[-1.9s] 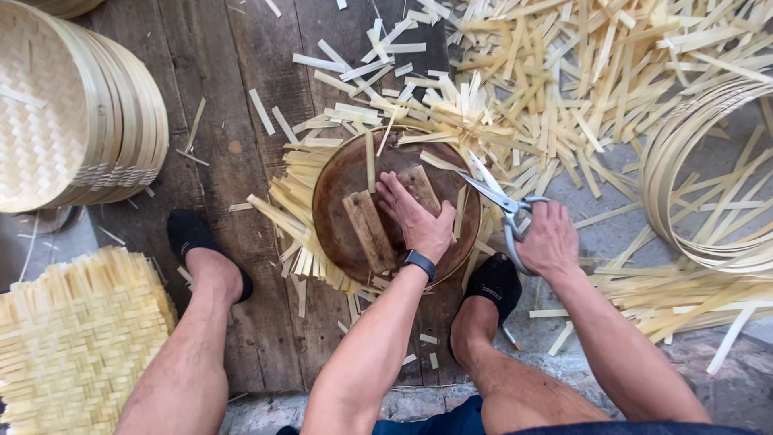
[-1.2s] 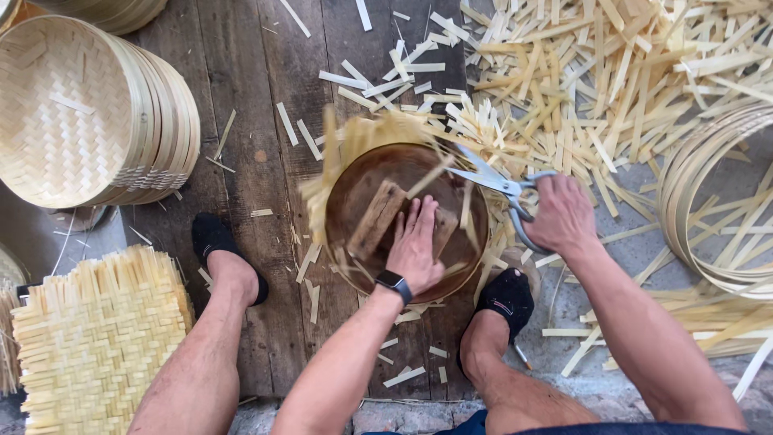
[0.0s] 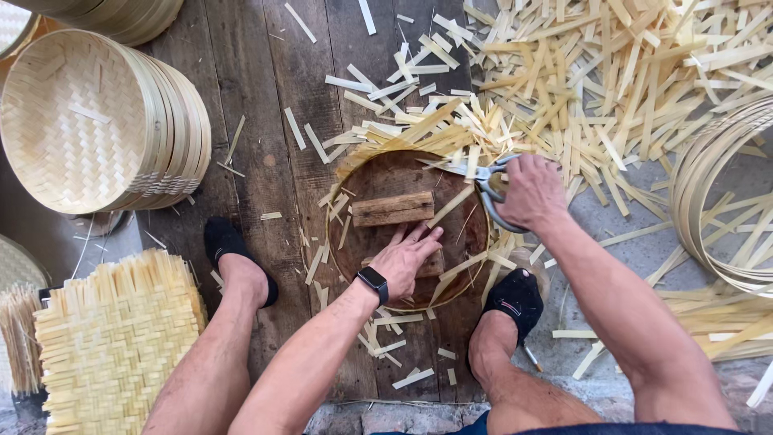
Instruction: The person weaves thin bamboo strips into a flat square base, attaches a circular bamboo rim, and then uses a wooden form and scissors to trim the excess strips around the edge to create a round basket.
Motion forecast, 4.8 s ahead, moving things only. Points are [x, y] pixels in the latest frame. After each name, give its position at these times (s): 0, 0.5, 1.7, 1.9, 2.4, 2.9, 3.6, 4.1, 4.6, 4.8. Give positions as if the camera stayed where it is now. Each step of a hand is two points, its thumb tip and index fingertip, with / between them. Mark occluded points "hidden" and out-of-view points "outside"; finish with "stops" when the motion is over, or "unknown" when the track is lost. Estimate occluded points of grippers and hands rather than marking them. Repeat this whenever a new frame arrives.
metal scissors: [481, 174] [476, 182] [504, 191] [477, 177] [473, 174] [475, 178] [559, 214] [592, 162] [572, 163] [572, 163]
round woven bamboo basket: [408, 228] [403, 229] [407, 235] [409, 238] [410, 239] [410, 242] [409, 240] [416, 241] [414, 245] [412, 247]
left hand: [405, 275]/[438, 245] [435, 196]/[362, 211] [452, 252]/[389, 196] [454, 257]/[391, 197] [446, 272]/[403, 198] [436, 288]/[419, 205] [436, 287]/[418, 205] [437, 170]/[433, 170] [460, 177]/[447, 176] [445, 168]/[431, 166]
right hand: [492, 188]/[520, 171] [493, 197]/[522, 178] [517, 205]/[537, 197] [494, 200]/[517, 177] [493, 199]/[515, 174] [494, 199]/[511, 177] [561, 225]/[573, 222] [559, 208]/[592, 198] [485, 243]/[491, 246] [484, 246]/[493, 245]

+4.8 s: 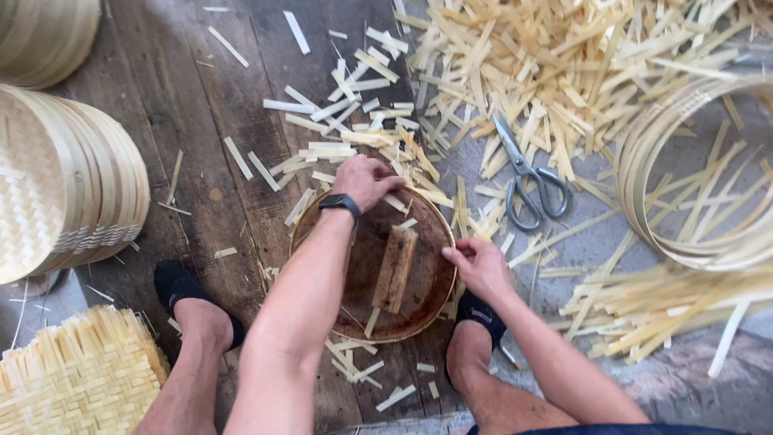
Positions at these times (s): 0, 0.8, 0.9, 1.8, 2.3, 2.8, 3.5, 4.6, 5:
round wooden form with two handles: [374, 261] [374, 261] [374, 261] [373, 227] [374, 226] [367, 234] [502, 275] hidden hidden
round woven bamboo basket: [374, 261] [377, 254] [380, 251] [376, 226] [376, 226] [373, 228] [249, 206] [363, 235] [367, 224]
left hand: [399, 177]/[386, 175] [307, 229]/[299, 233] [308, 265]/[302, 266] [354, 298]/[354, 298] [326, 271]/[317, 268] [301, 255]/[303, 255] [104, 216]/[145, 213] [426, 281]/[409, 237] [405, 317]/[414, 284]
right hand: [447, 251]/[456, 248] [448, 266]/[458, 255] [450, 265]/[459, 254] [454, 253]/[459, 255] [448, 243]/[464, 227] [336, 210]/[376, 178] [494, 231]/[454, 211] [477, 271]/[472, 263] [475, 262]/[468, 258]

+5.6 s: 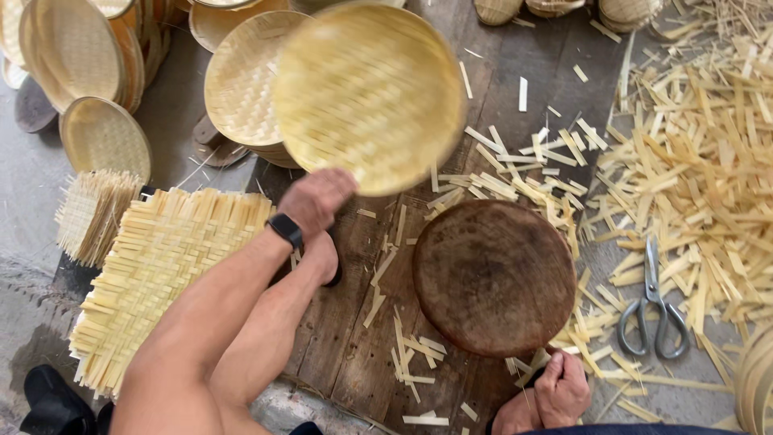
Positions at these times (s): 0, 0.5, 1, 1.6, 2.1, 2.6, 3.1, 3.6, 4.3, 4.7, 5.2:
round wooden form with two handles: [494, 277] [494, 277] [494, 277] [501, 285] [484, 253] hidden hidden hidden hidden hidden hidden
round woven bamboo basket: [368, 99] [262, 74] [265, 79] [272, 83] stops
square woven bamboo mat: [167, 284] [167, 284] [167, 284] [171, 300] [175, 299] [419, 153] [492, 245] [490, 235] [495, 231] [490, 233] [494, 240]
left hand: [333, 189]/[353, 182] [288, 145]/[294, 122] [288, 146]/[298, 126] [265, 315]/[228, 287] [132, 285]/[124, 275] [381, 305]/[405, 283] [481, 317]/[476, 261] [487, 309]/[484, 251] [491, 313]/[490, 252] [487, 314]/[485, 253] [490, 319]/[486, 256]
right hand: [558, 355]/[556, 350] [557, 355]/[555, 345] [555, 353]/[551, 345] [544, 342]/[541, 354] [534, 335]/[521, 337] [573, 357]/[543, 324] [543, 369]/[539, 361] [561, 369]/[553, 372] outside outside outside

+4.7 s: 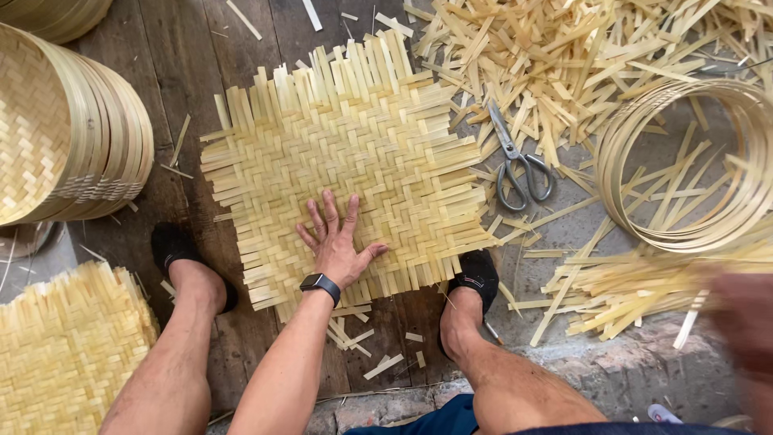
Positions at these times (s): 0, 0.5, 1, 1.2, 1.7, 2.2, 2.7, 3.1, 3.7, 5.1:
square woven bamboo mat: [347, 178] [354, 181] [349, 182] [346, 184] [362, 194] [360, 193] [353, 181] [347, 188] [353, 190] [361, 188]
left hand: [387, 250]/[356, 197] [393, 252]/[359, 198] [392, 251]/[360, 200] [392, 251]/[360, 201] [397, 262]/[361, 210] [322, 229]/[265, 217] [321, 226]/[264, 215] [359, 286]/[358, 228] [356, 288]/[359, 228] [409, 202]/[389, 147]
right hand: [646, 292]/[640, 277] [593, 310]/[605, 274] [500, 262]/[496, 268] [687, 283]/[678, 280] [542, 274]/[563, 261] [407, 220]/[430, 187] [408, 217]/[430, 184] [397, 219]/[418, 184] [333, 179]/[328, 118] outside/[770, 195]

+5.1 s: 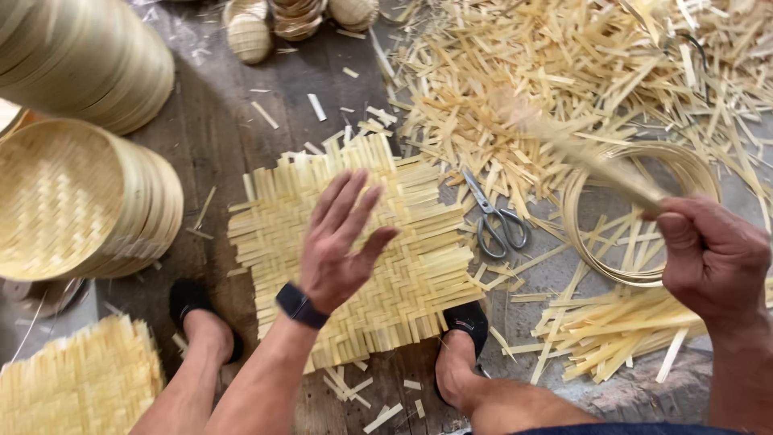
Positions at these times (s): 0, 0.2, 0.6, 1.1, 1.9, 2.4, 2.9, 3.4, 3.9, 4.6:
square woven bamboo mat: [356, 251] [356, 251] [356, 251] [356, 251] [356, 251] [356, 251] [356, 251] [356, 251] [356, 251] [348, 232]
thin bamboo hoop: [592, 163] [455, 265] [450, 345] [432, 325] [329, 209] [343, 240] [340, 241] [348, 244] [339, 236] [348, 239]
left hand: [389, 235]/[371, 191] [373, 244]/[378, 215] [303, 258]/[346, 297] [295, 231]/[324, 268] [198, 230]/[223, 239] [273, 268]/[268, 268] [272, 267]/[267, 267] [280, 268]/[276, 266] [272, 262]/[268, 262] [316, 176]/[322, 173]
right hand: [665, 218]/[659, 215] [544, 197]/[537, 163] [337, 296]/[380, 259] [343, 245]/[364, 229] [439, 164]/[427, 180] [411, 221]/[413, 208] [402, 220]/[408, 213] [410, 219]/[415, 214] [406, 215]/[409, 212] [327, 318]/[317, 282]

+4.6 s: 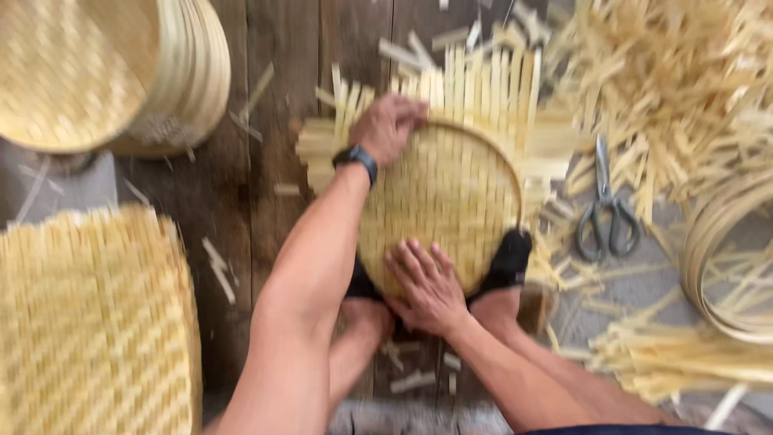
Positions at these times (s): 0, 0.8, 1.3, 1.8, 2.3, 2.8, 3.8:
square woven bamboo mat: [437, 199] [418, 218] [416, 215] [422, 198] [420, 210] [434, 159] [431, 255]
thin bamboo hoop: [437, 211] [419, 217] [417, 215] [422, 204] [420, 219] [438, 160] hidden
left hand: [420, 112]/[426, 109] [418, 119]/[409, 127] [372, 128]/[364, 145] [320, 155]/[319, 157] [322, 205]/[320, 204] [283, 199]/[299, 172] [463, 289]/[439, 268]
right hand: [387, 295]/[388, 252] [484, 146]/[486, 158] [494, 145]/[486, 173] [556, 159]/[554, 166] [540, 250]/[547, 240] [591, 207]/[592, 183] [435, 246]/[434, 195]

